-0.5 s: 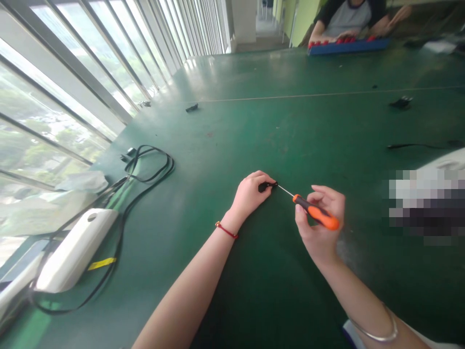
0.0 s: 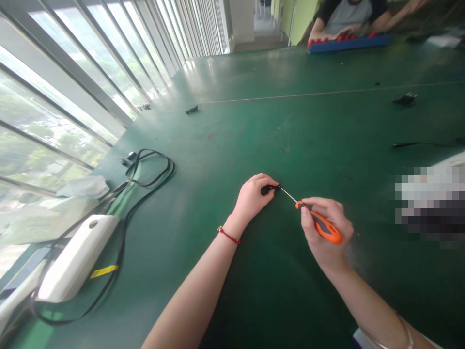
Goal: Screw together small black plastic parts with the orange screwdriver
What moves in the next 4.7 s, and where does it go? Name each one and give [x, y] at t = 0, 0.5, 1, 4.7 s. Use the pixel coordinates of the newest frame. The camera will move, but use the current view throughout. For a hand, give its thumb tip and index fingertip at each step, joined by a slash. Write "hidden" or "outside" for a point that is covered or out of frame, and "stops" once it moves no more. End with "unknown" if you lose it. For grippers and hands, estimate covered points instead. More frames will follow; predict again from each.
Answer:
orange and black screwdriver: [315, 218] [317, 209] [316, 220] hidden
right hand: [301, 209]/[304, 204] [302, 211]/[317, 194] [301, 210]/[302, 203] unknown

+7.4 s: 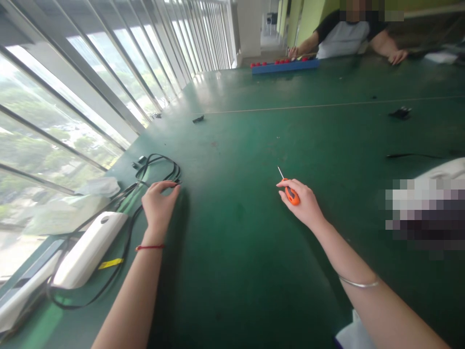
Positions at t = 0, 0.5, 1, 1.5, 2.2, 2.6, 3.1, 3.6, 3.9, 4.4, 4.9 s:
orange and black screwdriver: [288, 189] [288, 189] [289, 190] [289, 190] [288, 190] [289, 189] [292, 189] [314, 201] [309, 206] [307, 206] [307, 198]
small black plastic part: [173, 185] [167, 191] [165, 191] [165, 191] [165, 192] [193, 184] [263, 188] stops
left hand: [179, 186]/[179, 185] [166, 189]/[164, 187] [171, 188]/[169, 187] [171, 188]/[168, 186] [172, 190]/[171, 187] [197, 186]/[197, 182] [268, 189]/[271, 186] stops
right hand: [282, 194]/[277, 189] [282, 194]/[277, 190] [283, 194]/[277, 190] [283, 194]/[277, 190] [281, 195]/[277, 191] [277, 193]/[277, 189] [280, 189]/[278, 184] [304, 190]/[300, 196] [299, 194]/[295, 200] [297, 194]/[293, 200] [292, 195]/[306, 184]

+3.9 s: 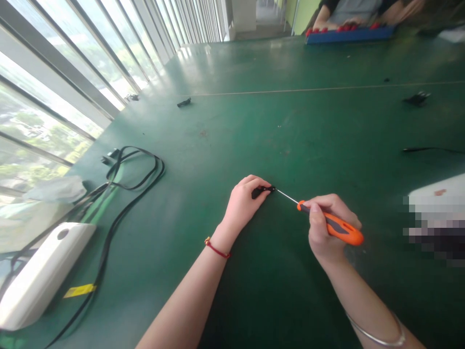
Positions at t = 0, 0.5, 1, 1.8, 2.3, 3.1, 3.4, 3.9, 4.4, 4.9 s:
orange and black screwdriver: [326, 220] [324, 220] [325, 212] [317, 226] [317, 227] [316, 234] [314, 234] [318, 234] [321, 234] [324, 239]
small black plastic part: [263, 190] [263, 190] [262, 190] [257, 197] [257, 196] [257, 196] [257, 195] [258, 197] [264, 199] [263, 199]
left hand: [267, 191]/[272, 189] [268, 191]/[272, 189] [267, 191]/[271, 189] [264, 197]/[268, 195] [263, 196]/[267, 195] [263, 196]/[268, 195] [263, 196]/[267, 195] [264, 197]/[268, 196] [268, 199]/[273, 197] [268, 200]/[273, 198]
right hand: [312, 204]/[307, 212] [311, 204]/[305, 210] [303, 205]/[324, 193] [298, 204]/[310, 208] [295, 207]/[299, 201] [290, 209]/[294, 204] [291, 209]/[302, 201] unknown

